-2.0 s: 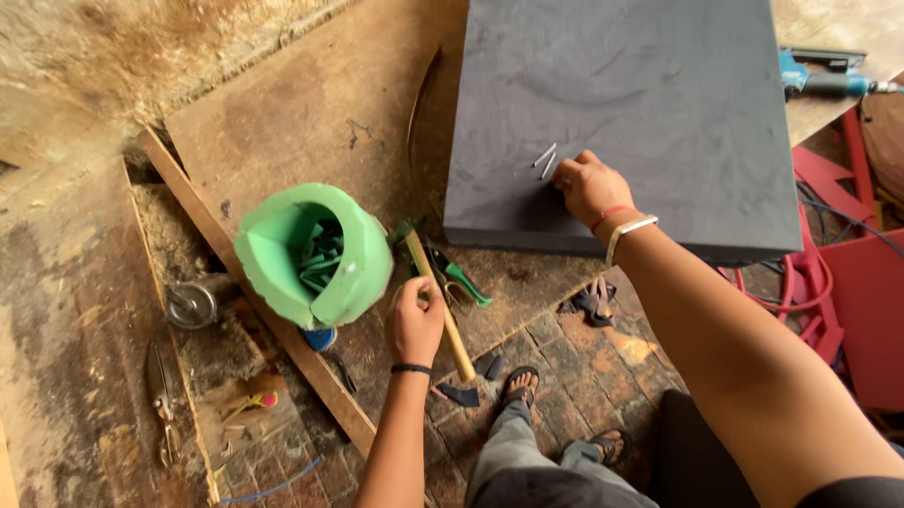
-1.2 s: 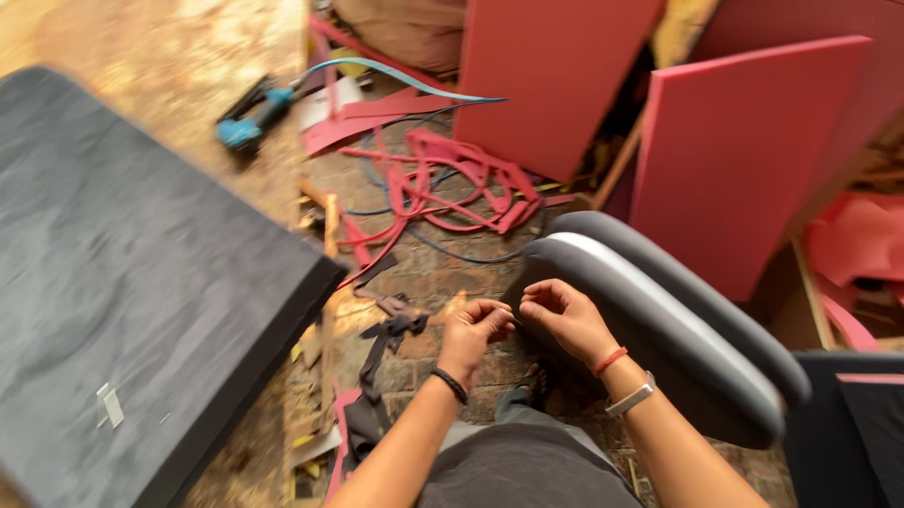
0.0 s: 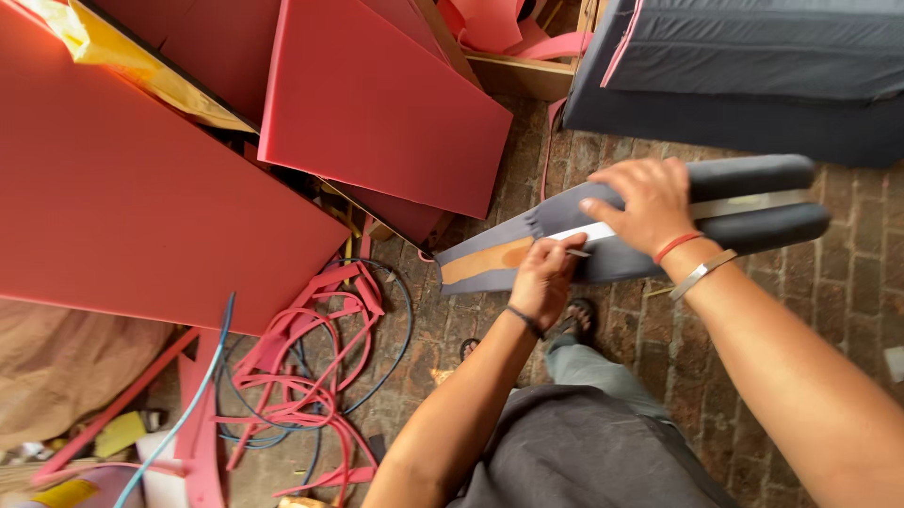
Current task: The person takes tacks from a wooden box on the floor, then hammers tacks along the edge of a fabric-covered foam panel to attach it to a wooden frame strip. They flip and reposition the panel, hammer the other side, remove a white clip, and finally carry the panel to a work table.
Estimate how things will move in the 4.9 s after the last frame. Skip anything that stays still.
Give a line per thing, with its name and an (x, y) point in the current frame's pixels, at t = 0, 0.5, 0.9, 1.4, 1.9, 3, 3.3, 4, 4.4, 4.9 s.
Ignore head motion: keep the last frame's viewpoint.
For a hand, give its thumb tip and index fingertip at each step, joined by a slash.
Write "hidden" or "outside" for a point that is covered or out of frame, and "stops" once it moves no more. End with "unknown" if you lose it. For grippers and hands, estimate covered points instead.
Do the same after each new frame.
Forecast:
grey upholstered panel with gold trim: (614, 233) (681, 213) (695, 219) (688, 219) (689, 219) (704, 210) (708, 212) (727, 199) (743, 197) (686, 237)
white and black protective film strip: (593, 231) (692, 206) (720, 210) (715, 210) (714, 210) (716, 204) (698, 215) (680, 213) (725, 169) (834, 194)
small strip of metal nails: (576, 253) (598, 231) (633, 229) (630, 227) (629, 226) (631, 228) (627, 227) hidden hidden hidden
left hand: (558, 244)/(560, 247) (583, 224)/(584, 223) (620, 224)/(623, 223) (616, 222)/(618, 220) (614, 221)/(616, 219) (631, 237)/(618, 233) (634, 228)/(625, 230) (621, 226)/(619, 228) (685, 162)/(682, 165) (738, 195)/(719, 188)
right hand: (592, 210)/(603, 181) (716, 179)/(725, 156) (752, 179)/(761, 157) (746, 181)/(756, 160) (744, 181)/(754, 159) (733, 176)/(743, 152) (734, 178)/(745, 154) (723, 171)/(736, 149) (721, 181)/(730, 153) (823, 209)/(793, 206)

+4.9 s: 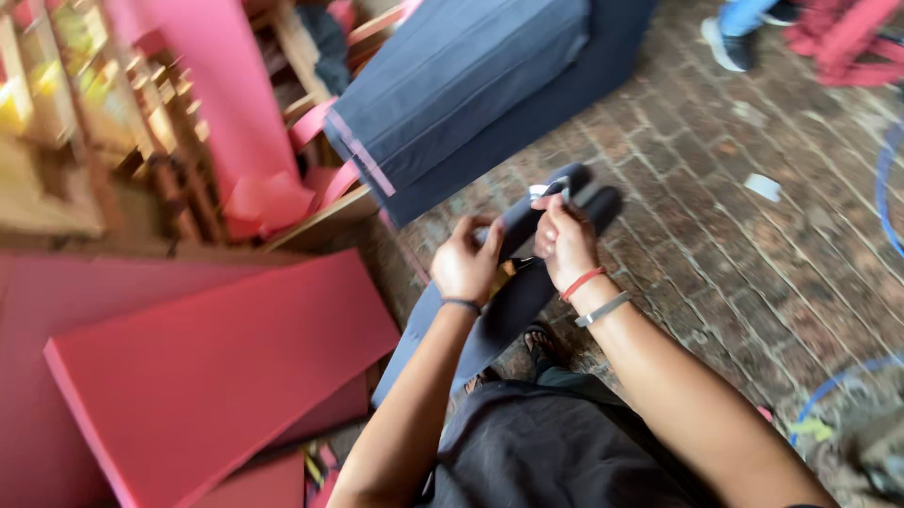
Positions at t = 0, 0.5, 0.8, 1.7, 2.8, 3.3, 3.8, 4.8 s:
grey upholstered panel with gold trim: (494, 289) (515, 287) (532, 274) (570, 285) (542, 306) (564, 307) (597, 330) (570, 311)
white and black protective film strip: (548, 190) (604, 253) (673, 186) (705, 283) (701, 259) (631, 292) (635, 319) (652, 324)
left hand: (499, 233)/(487, 232) (520, 251)/(507, 223) (544, 235)/(516, 207) (582, 246)/(556, 221) (556, 286)/(535, 256) (591, 282)/(562, 257) (633, 309)/(613, 279) (622, 282)/(606, 257)
right hand: (557, 196)/(539, 208) (608, 259)/(597, 259) (700, 172)/(685, 178) (711, 284)/(712, 287) (736, 252)/(728, 252) (629, 287)/(629, 303) (620, 324)/(618, 335) (636, 319)/(638, 327)

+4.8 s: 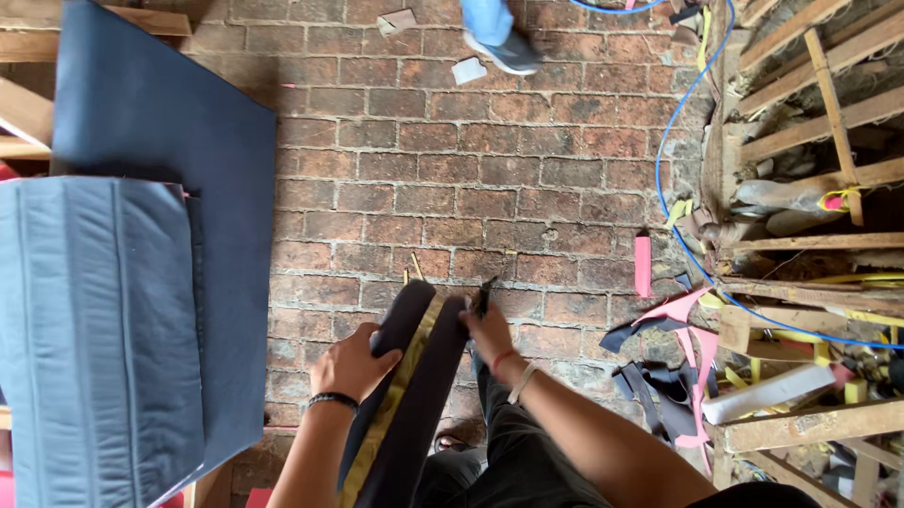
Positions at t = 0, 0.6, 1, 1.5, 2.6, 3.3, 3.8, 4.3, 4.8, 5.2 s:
grey upholstered panel with gold trim: (403, 395) (353, 374) (357, 354) (360, 313) (375, 245) (364, 254) (324, 266) (309, 265) (291, 258) (291, 258)
white and black protective film strip: (480, 298) (388, 295) (370, 227) (357, 185) (380, 315) (412, 295) (346, 333) (360, 318) (376, 371) (390, 471)
left hand: (400, 352)/(375, 330) (322, 349)/(285, 342) (316, 338)/(278, 344) (340, 340)/(313, 337) (386, 415)/(389, 409) (364, 412)/(381, 400) (249, 416)/(266, 412) (266, 400)/(255, 396) (344, 401)/(357, 388) (390, 469)/(388, 455)
right hand: (465, 312)/(475, 310) (351, 329)/(387, 291) (344, 261)/(377, 233) (342, 211)/(365, 185) (398, 321)/(392, 300) (386, 332)/(399, 320) (330, 333)/(345, 341) (348, 307)/(356, 317) (366, 366)/(359, 367) (381, 475)/(377, 472)

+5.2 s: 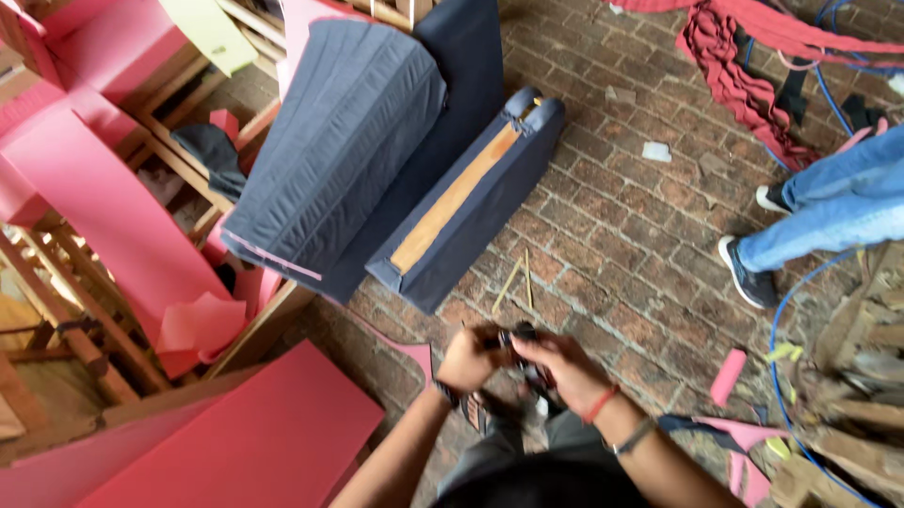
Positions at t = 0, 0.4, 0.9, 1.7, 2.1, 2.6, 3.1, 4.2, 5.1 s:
white and black protective film strip: (517, 353) (612, 369) (709, 395) (726, 461) (693, 418) (644, 425) (609, 347) (625, 229) (678, 237)
left hand: (513, 354)/(512, 347) (602, 362)/(590, 350) (677, 358)/(659, 353) (708, 450)/(715, 453) (689, 420)/(696, 407) (637, 424)/(637, 414) (609, 352)/(608, 340) (611, 229)/(617, 222) (662, 226)/(663, 226)
right hand: (524, 342)/(510, 346) (615, 342)/(599, 346) (765, 412)/(761, 404) (750, 443)/(740, 442) (694, 433)/(674, 437) (658, 414)/(659, 397) (599, 394)/(587, 395) (625, 266)/(614, 272) (672, 244)/(655, 243)

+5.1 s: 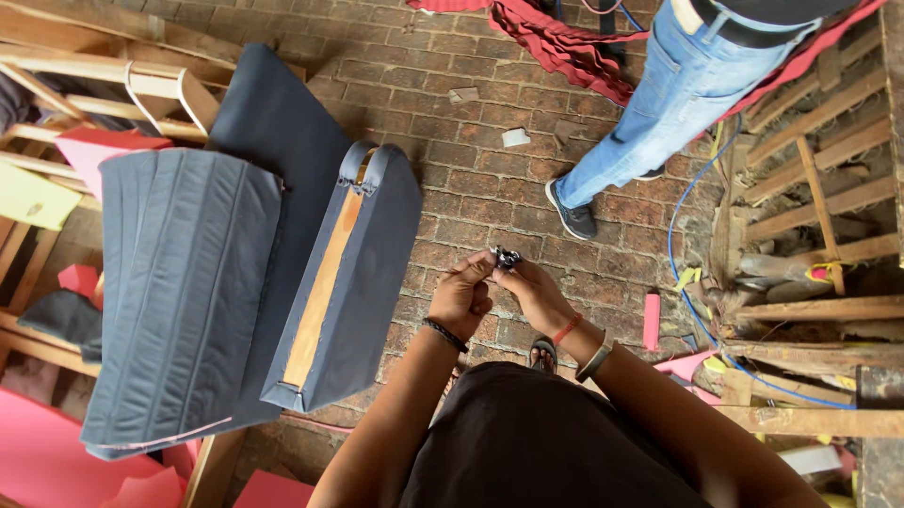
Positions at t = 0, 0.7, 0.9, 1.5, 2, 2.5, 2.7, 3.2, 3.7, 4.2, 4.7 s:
white and black protective film strip: (504, 260) (505, 277) (503, 273) (485, 282) (538, 280) (545, 264) (549, 269) (535, 281) (461, 268) (470, 278) (448, 281)
left hand: (486, 256)/(489, 254) (502, 279)/(487, 264) (504, 280)/(494, 257) (486, 285)/(481, 281) (536, 289)/(533, 253) (544, 264)/(543, 253) (539, 269)/(538, 257) (529, 282)/(531, 275) (460, 262)/(467, 269) (476, 269)/(484, 276) (455, 271)/(462, 274)
right hand: (499, 271)/(490, 270) (514, 263)/(503, 295) (511, 255)/(499, 279) (501, 276)/(492, 301) (543, 266)/(535, 290) (555, 255)/(549, 285) (554, 261)/(546, 283) (534, 272)/(529, 292) (550, 285)/(541, 264) (485, 481)/(473, 474) (344, 501)/(330, 500)

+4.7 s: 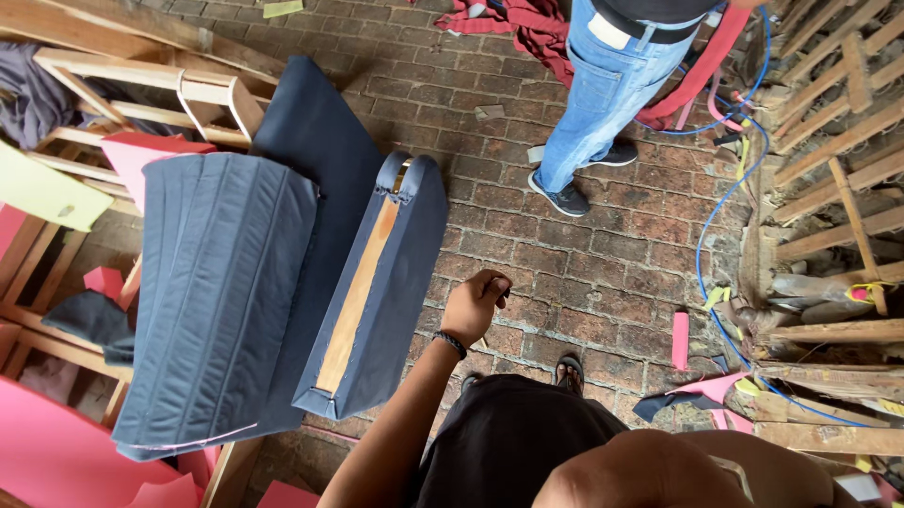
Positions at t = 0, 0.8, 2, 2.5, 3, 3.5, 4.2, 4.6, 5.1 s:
white and black protective film strip: (499, 289) (424, 270) (360, 134) (370, 97) (398, 103) hidden hidden hidden hidden
small strip of metal nails: hidden hidden hidden hidden hidden (606, 329) outside hidden hidden
left hand: (502, 281)/(507, 284) (432, 272)/(439, 266) (342, 129)/(376, 142) (378, 120)/(386, 117) (487, 152)/(492, 148) (626, 320)/(629, 325) outside outside outside
right hand: (523, 485)/(527, 480) (426, 251)/(424, 250) (436, 115)/(449, 125) (477, 147)/(481, 164) (521, 204)/(517, 217) (618, 473)/(604, 472) outside outside outside

